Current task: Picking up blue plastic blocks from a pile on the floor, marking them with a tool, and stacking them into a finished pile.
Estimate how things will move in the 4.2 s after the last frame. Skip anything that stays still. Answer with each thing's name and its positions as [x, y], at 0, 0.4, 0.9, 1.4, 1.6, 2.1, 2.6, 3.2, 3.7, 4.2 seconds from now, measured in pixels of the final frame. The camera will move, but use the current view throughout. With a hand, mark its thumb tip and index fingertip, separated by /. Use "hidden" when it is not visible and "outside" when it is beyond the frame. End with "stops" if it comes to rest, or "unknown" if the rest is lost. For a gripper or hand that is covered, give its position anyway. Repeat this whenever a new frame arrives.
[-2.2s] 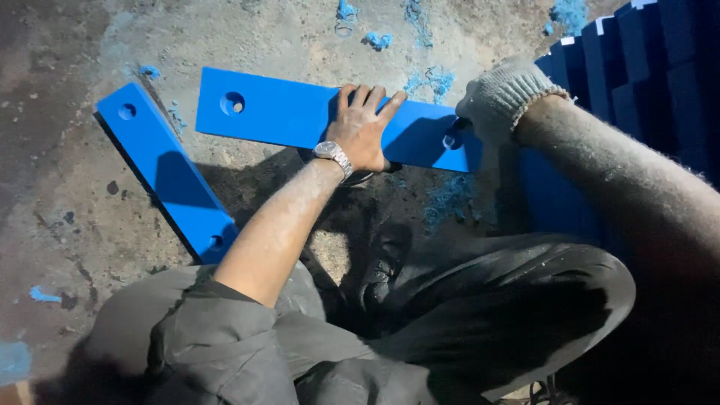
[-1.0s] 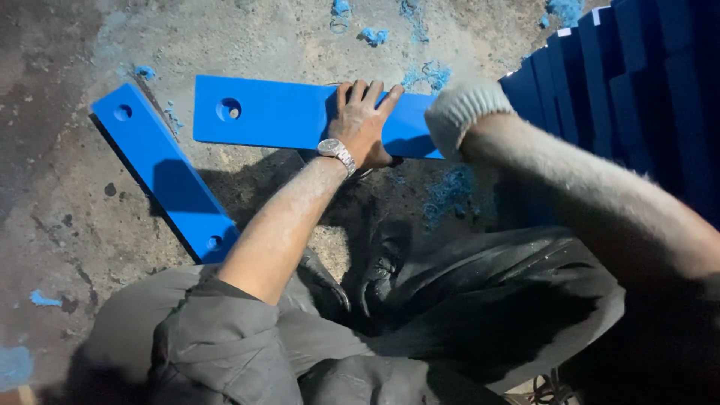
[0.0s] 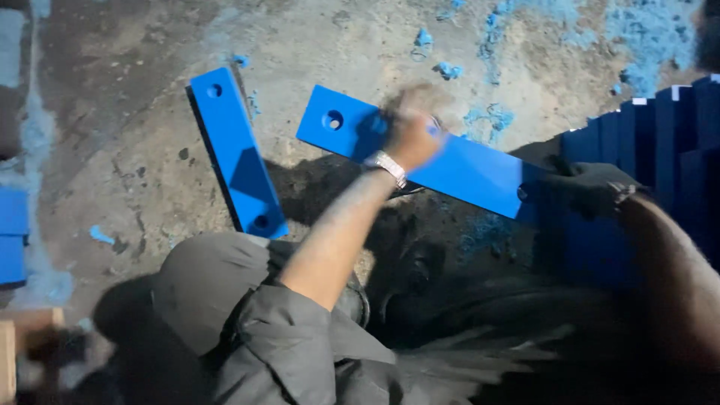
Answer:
blue plastic block with two holes: [431, 158] [435, 154] [689, 256] outside outside outside hidden hidden hidden hidden
blue plastic block with two holes: [237, 154] [237, 154] [237, 154] [237, 154] [237, 154] [237, 154] [237, 154] [188, 169] [221, 125] [363, 169]
small dark hand tool: [559, 166] [549, 172] outside outside outside outside [545, 182] [454, 190] [479, 167] [515, 155]
left hand: [438, 134]/[436, 94] [341, 104]/[321, 99] [547, 31]/outside outside outside [361, 139]/[353, 119] [254, 196]/[228, 192] [252, 199]/[219, 195] [268, 214]/[232, 168] [314, 209]/[324, 162]
right hand: [549, 176]/[575, 194] [547, 177]/[572, 195] outside outside outside outside [540, 199]/[549, 177] [466, 214]/[460, 187] [467, 183]/[478, 170] [498, 159]/[516, 165]

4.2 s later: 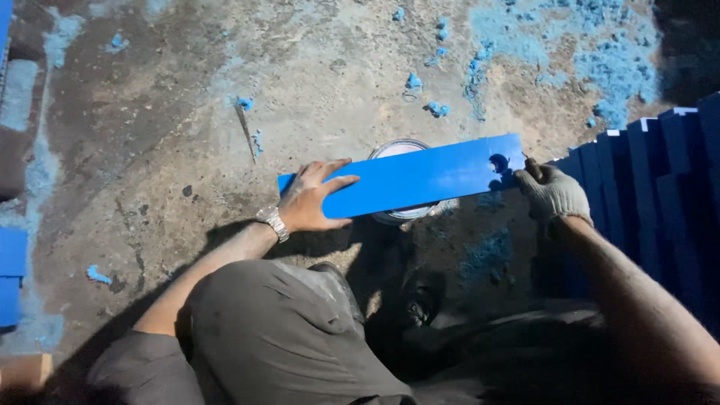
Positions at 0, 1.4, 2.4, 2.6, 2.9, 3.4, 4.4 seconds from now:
small dark hand tool: [533, 169] [513, 160] [500, 166] [502, 162] [505, 157] [548, 162] [539, 167]
left hand: [346, 224]/[357, 177] [432, 207]/[440, 141] [438, 208]/[447, 142] [443, 208]/[449, 143] [439, 211]/[449, 145] [440, 226]/[465, 158] [443, 187]/[455, 139]
right hand: [518, 172]/[534, 178] [521, 172]/[524, 162] [507, 189]/[513, 188] [490, 170]/[504, 166] [521, 154]/[524, 151] [558, 166]/[570, 164] [551, 171]/[556, 162]

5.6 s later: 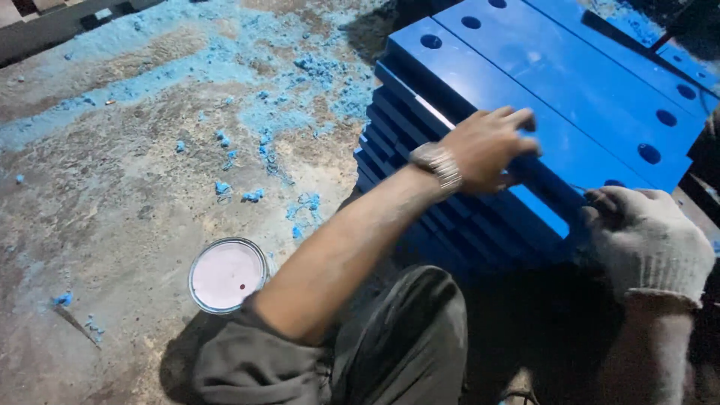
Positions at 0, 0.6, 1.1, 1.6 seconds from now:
blue plastic block with two holes: [520, 113] [464, 94] hidden hidden
small dark hand tool: [599, 201] [385, 228] [337, 256] hidden
left hand: [508, 185]/[532, 159] [216, 326]/[221, 287] [166, 357]/[171, 319] [188, 331]/[200, 296]
right hand: [580, 211]/[604, 197] [391, 244]/[382, 224] [339, 259]/[347, 254] [308, 260]/[318, 255]

